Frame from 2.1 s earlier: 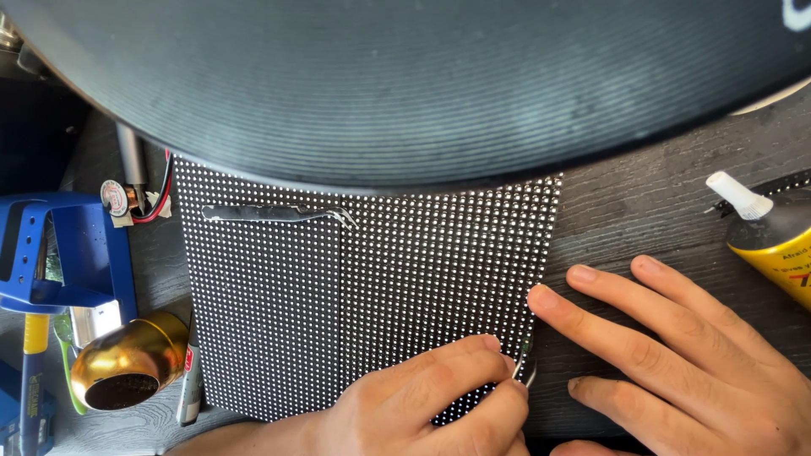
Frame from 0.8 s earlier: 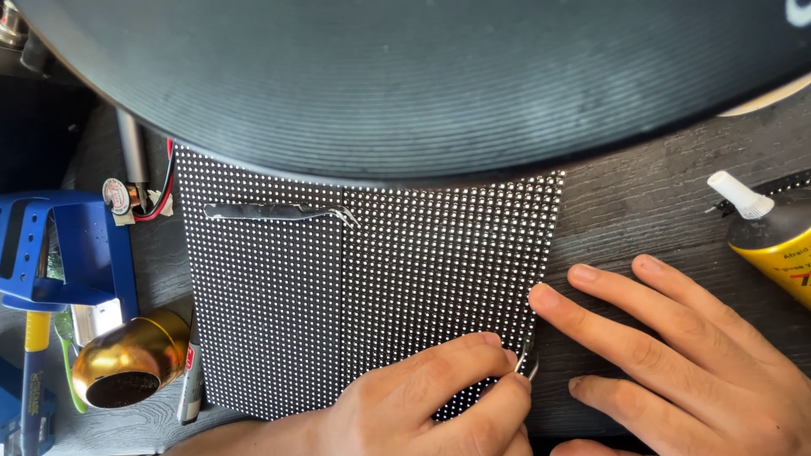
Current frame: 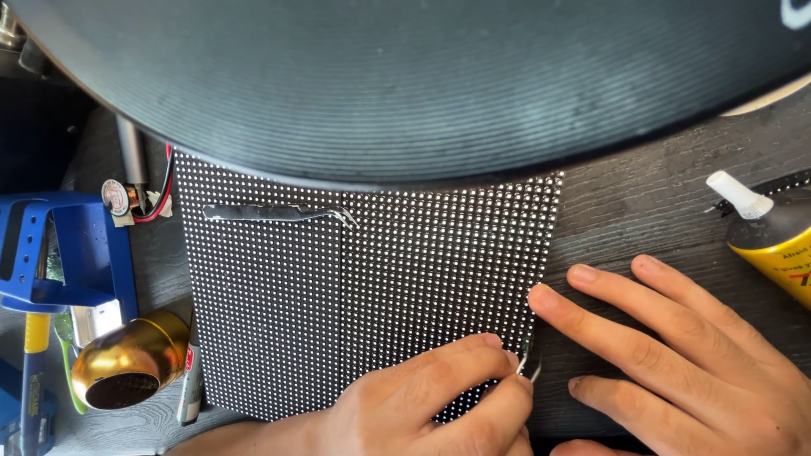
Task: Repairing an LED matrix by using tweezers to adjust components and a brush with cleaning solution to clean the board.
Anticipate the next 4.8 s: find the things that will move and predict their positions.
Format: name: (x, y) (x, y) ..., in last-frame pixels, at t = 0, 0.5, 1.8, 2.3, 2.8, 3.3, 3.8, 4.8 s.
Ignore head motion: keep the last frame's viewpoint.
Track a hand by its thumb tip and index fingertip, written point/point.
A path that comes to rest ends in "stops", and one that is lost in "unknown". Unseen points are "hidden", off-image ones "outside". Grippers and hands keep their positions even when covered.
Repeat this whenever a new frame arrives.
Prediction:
left hand: (526, 410)/(522, 385) (528, 411)/(519, 387) (535, 425)/(520, 386) (514, 377)/(526, 384) (524, 381)/(532, 384) (521, 377)/(532, 380) (527, 384)/(532, 387) (526, 390)/(536, 391)

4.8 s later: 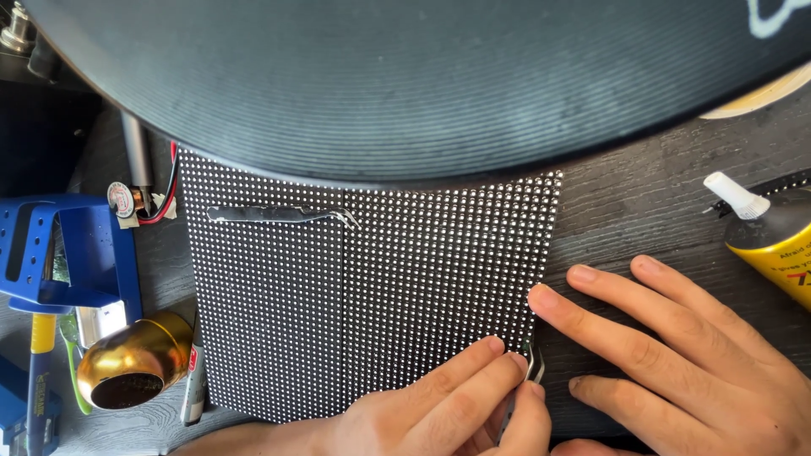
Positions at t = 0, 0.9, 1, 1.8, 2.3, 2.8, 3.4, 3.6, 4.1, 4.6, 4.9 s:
left hand: (520, 386)/(531, 387) (512, 388)/(522, 387) (510, 390)/(521, 387) (516, 405)/(520, 387) (509, 400)/(520, 389) (509, 398)/(517, 389) (504, 396)/(514, 387) (508, 399)/(516, 389) (504, 391)/(515, 388) (523, 407)/(520, 385) (519, 404)/(521, 383)

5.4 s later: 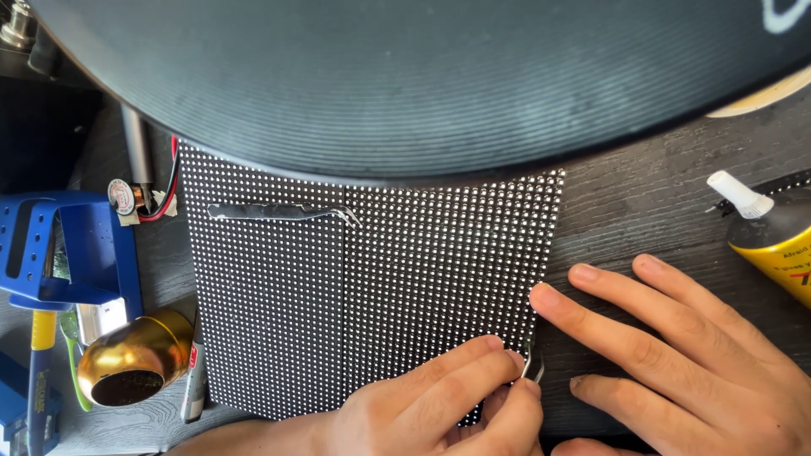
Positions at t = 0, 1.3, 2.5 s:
silver curved tweezers: (531, 372) outside (265, 310)
left hand: (521, 396)/(524, 384) outside outside
right hand: (551, 441)/(588, 393) outside outside

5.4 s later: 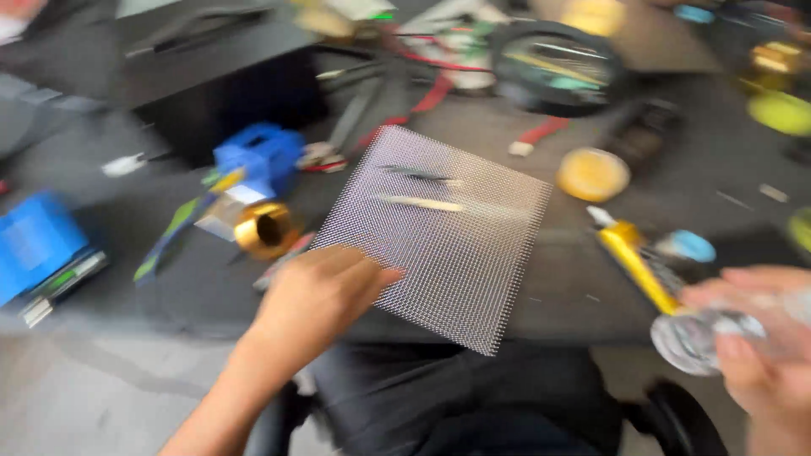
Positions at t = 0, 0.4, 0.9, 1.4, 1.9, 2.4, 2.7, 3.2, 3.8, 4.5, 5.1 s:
clear spray bottle: (722, 334) outside outside outside (591, 406) (560, 420) (556, 445) (567, 453) (536, 422) (528, 370) (546, 383)
left hand: (400, 279)/(366, 289) (511, 322)/(454, 315) (609, 431)/(555, 424) (579, 430)/(544, 423) (419, 325)/(400, 330) (386, 353)/(344, 378) (330, 304)/(329, 306) (332, 288)/(318, 270) (340, 312)/(321, 294) (487, 325)/(467, 271) (497, 307)/(476, 256)
right hand: (725, 339)/(706, 298) outside outside (803, 407)/outside (607, 379)/(550, 403) (567, 399)/(523, 424) outside/(556, 396) outside/(557, 391) (541, 435)/(530, 362) (517, 377)/(526, 339) (531, 356)/(532, 352)

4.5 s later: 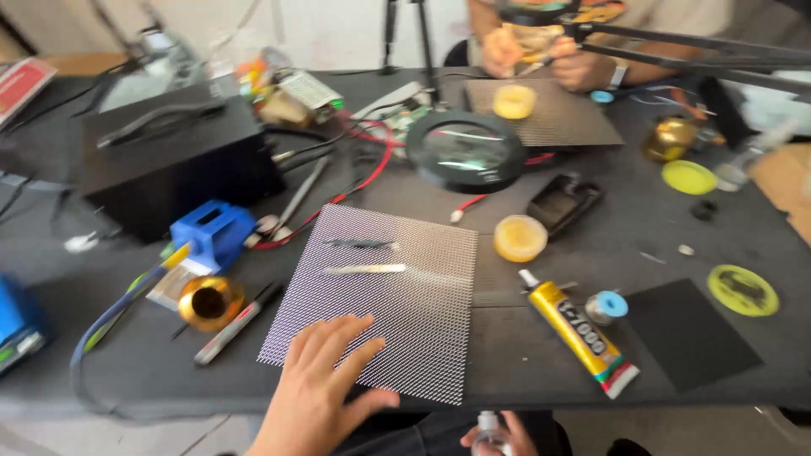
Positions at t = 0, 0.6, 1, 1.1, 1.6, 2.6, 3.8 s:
clear spray bottle: (489, 437) (497, 452) outside outside (465, 433) (513, 378) (485, 333)
green toothbrush: (112, 322) (112, 322) (112, 322) (112, 322) (112, 322) (188, 284) (423, 244)
left hand: (400, 398)/(381, 345) (415, 378)/(398, 327) (387, 384)/(366, 331) (374, 388)/(356, 335) (16, 323)/(13, 328) (199, 310)/(215, 273) (419, 231)/(380, 238)
right hand: (477, 445)/(487, 402) (480, 423)/(485, 418) (471, 427)/(473, 419) (470, 428)/(470, 418) outside/(466, 436) (493, 400)/(507, 329) (458, 341)/(445, 293)

